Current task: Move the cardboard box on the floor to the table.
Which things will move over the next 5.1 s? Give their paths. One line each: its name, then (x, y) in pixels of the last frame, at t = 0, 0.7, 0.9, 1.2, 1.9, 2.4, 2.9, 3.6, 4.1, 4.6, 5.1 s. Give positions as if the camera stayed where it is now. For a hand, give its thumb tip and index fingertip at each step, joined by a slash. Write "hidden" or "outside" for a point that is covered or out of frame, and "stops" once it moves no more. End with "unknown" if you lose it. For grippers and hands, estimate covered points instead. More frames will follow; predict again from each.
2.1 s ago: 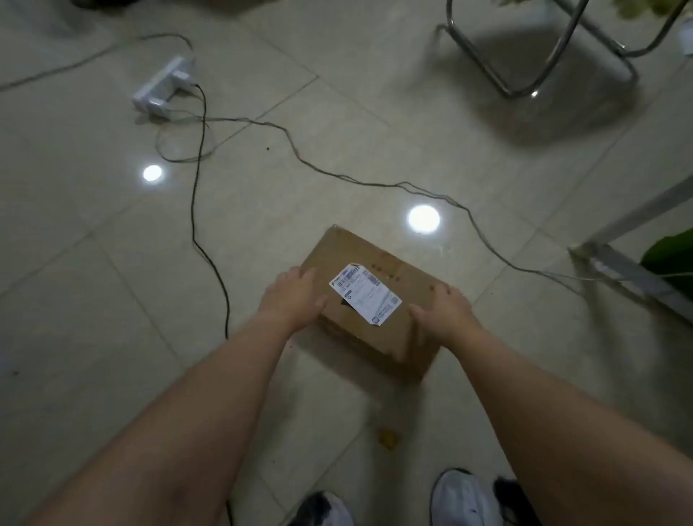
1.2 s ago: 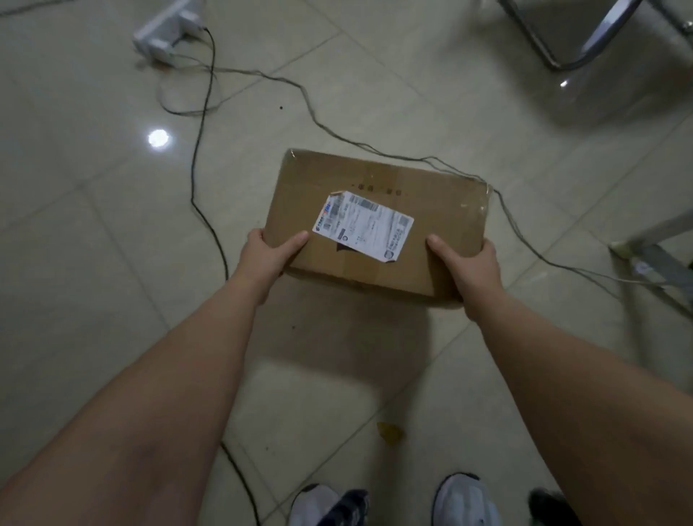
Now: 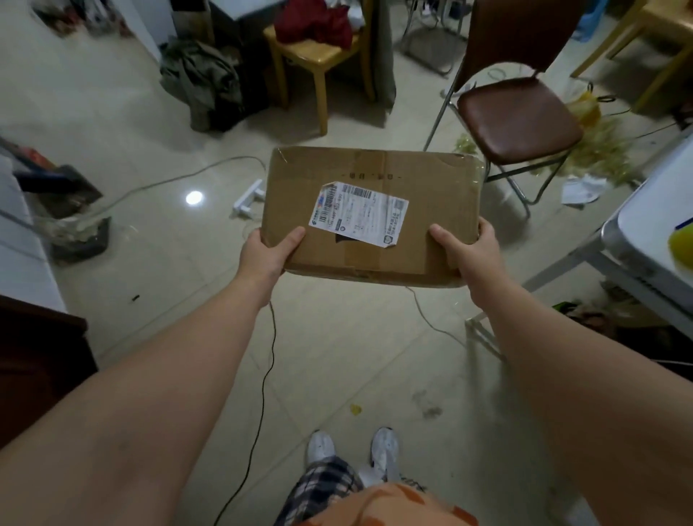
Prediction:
large flat cardboard box with white label: (371, 216) (368, 76) (370, 37) outside outside outside outside outside outside outside outside
left hand: (301, 226)/(281, 226) (318, 78)/(300, 88) (323, 37)/(307, 47) outside outside outside outside outside outside outside outside
right hand: (434, 223)/(470, 212) (411, 76)/(437, 82) (407, 40)/(431, 47) outside outside outside outside outside outside outside outside

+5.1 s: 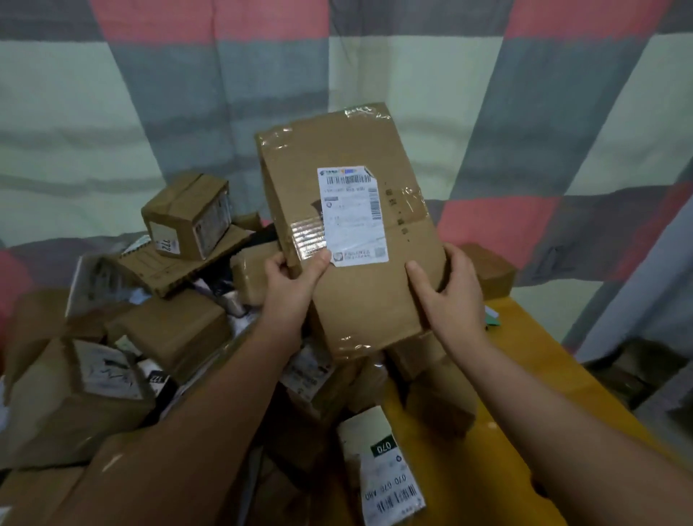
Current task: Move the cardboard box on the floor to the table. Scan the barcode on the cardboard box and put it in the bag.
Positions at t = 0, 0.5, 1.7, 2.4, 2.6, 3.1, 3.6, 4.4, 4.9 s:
large flat cardboard box with white label: (352, 228) (426, 377) outside outside outside outside hidden outside outside
black handheld barcode scanner: (526, 432) (526, 432) outside outside outside outside outside outside outside
left hand: (327, 250)/(293, 250) (421, 454)/(315, 359) outside/(305, 518) outside outside outside unknown
right hand: (411, 261)/(434, 241) (502, 425)/(523, 362) outside outside outside outside outside outside outside

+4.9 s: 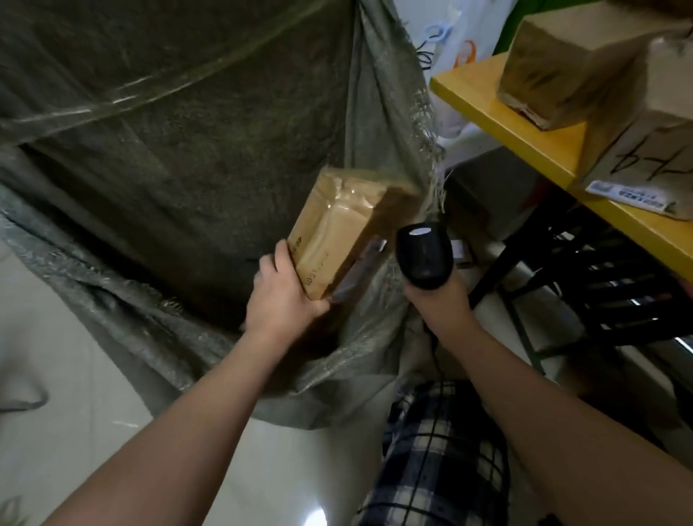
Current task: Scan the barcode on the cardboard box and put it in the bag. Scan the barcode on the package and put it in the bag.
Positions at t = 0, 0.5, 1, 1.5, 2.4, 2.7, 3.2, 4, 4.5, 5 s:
large flat cardboard box with white label: (344, 236) (341, 282) hidden hidden hidden hidden hidden hidden hidden hidden
black handheld barcode scanner: (423, 256) (433, 288) (482, 244) outside hidden hidden hidden hidden hidden hidden
left hand: (333, 299)/(284, 234) (327, 309)/(303, 256) (412, 279)/(409, 271) (567, 237)/(552, 198) unknown
right hand: (416, 281)/(414, 264) (425, 306)/(441, 291) (452, 273)/(479, 247) (612, 299)/outside unknown

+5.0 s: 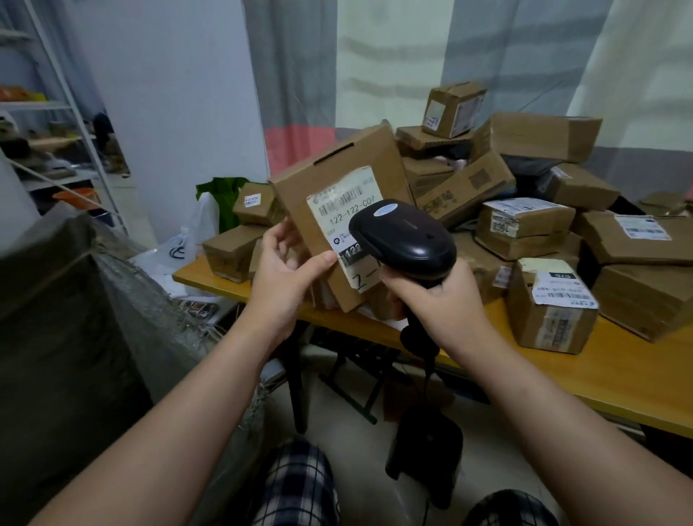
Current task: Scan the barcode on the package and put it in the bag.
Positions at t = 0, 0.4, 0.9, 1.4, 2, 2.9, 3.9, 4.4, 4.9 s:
black handheld barcode scanner: (405, 247) (212, 338) (188, 409) (206, 396) (391, 295) (493, 254) (459, 265) (458, 272) (449, 276)
cardboard box with pale label marked 2-1-3: (344, 215) (121, 349) (137, 445) hidden hidden hidden hidden hidden hidden
grey plastic mailer labelled 060: (405, 260) (405, 260) (405, 260) (405, 260) (405, 260) (407, 176) (390, 261) (387, 262) (383, 259)
left hand: (342, 256)/(296, 221) (141, 390)/(75, 378) (140, 478)/(113, 453) (164, 442)/(153, 427) (332, 303)/(324, 276) (367, 169)/(372, 165) (372, 240)/(374, 238) (368, 243)/(368, 240) (368, 242)/(365, 235)
right hand: (372, 271)/(382, 261) (197, 370)/(206, 337) (186, 428)/(197, 407) (204, 418)/(212, 395) (370, 321)/(384, 302) (458, 265)/(477, 248) (435, 278)/(441, 276) (435, 285)/(439, 288) (423, 291)/(430, 286)

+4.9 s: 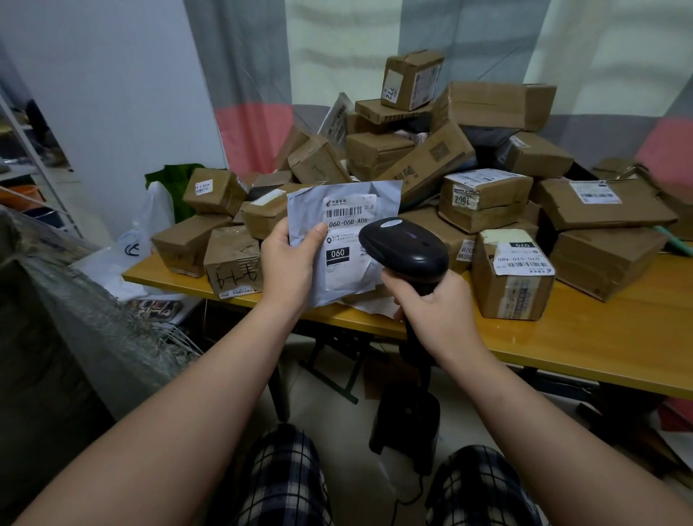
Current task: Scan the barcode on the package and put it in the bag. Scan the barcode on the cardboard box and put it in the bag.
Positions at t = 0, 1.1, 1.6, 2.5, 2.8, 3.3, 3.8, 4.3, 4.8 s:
black handheld barcode scanner: (406, 254) (148, 410) (166, 392) (453, 281) (474, 287) (473, 280) (462, 262) (481, 232) (452, 275)
grey plastic mailer labelled 060: (342, 241) (103, 459) hidden hidden hidden hidden hidden hidden hidden
small cardboard box labelled 010: hidden hidden hidden (406, 258) (401, 266) (394, 275) (389, 270) (410, 269) (384, 258)
left hand: (323, 225)/(319, 218) (87, 479)/(87, 479) (119, 436)/(109, 433) (390, 273)/(380, 222) (386, 282)/(375, 233) (387, 290)/(374, 263) (353, 273)/(343, 277) (401, 292)/(371, 271) (386, 275)/(351, 226)
right hand: (381, 272)/(388, 266) (141, 431)/(154, 407) (158, 416)/(168, 389) (431, 295)/(450, 273) (450, 298)/(466, 280) (441, 290)/(464, 268) (431, 274)/(456, 251) (447, 247)/(474, 222) (428, 287)/(434, 296)

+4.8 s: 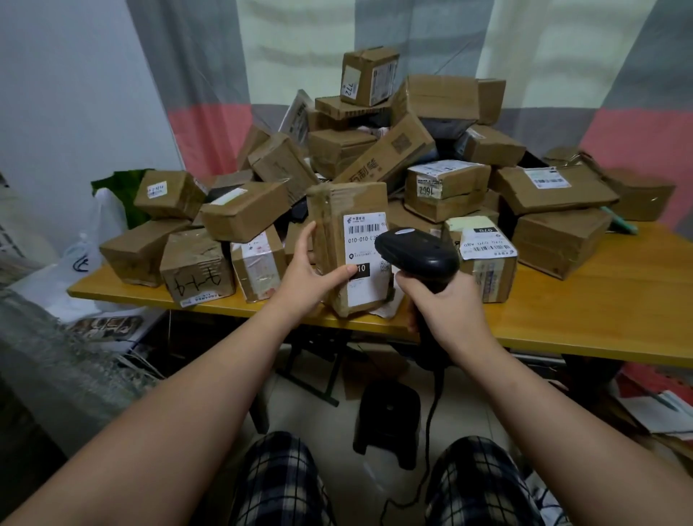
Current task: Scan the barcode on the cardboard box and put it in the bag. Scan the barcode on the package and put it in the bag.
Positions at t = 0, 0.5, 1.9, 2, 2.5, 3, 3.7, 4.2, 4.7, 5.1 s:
black handheld barcode scanner: (419, 259) (421, 264) (58, 464) (56, 483) (87, 455) (269, 302) (449, 284) (454, 244) (414, 257) (439, 249)
small cardboard box labelled 010: (351, 247) (350, 245) outside outside hidden hidden hidden hidden hidden hidden
white plastic mailer with barcodes: (388, 305) (388, 305) (388, 305) (388, 305) (388, 305) (388, 305) (364, 293) (350, 239) (355, 268) (349, 235)
left hand: (355, 266)/(316, 219) (355, 263)/(312, 218) outside outside outside/(16, 517) (211, 322)/(199, 298) (382, 331)/(376, 299) (329, 228)/(331, 219) (319, 210)/(305, 198) (321, 236)/(320, 228)
right hand: (397, 273)/(404, 282) (399, 279)/(406, 302) (45, 494)/(63, 465) (50, 510)/(64, 481) (87, 482)/(101, 455) (253, 327)/(262, 316) (427, 301)/(438, 299) (422, 263)/(438, 231) (394, 286)/(402, 250) (408, 267)/(422, 238)

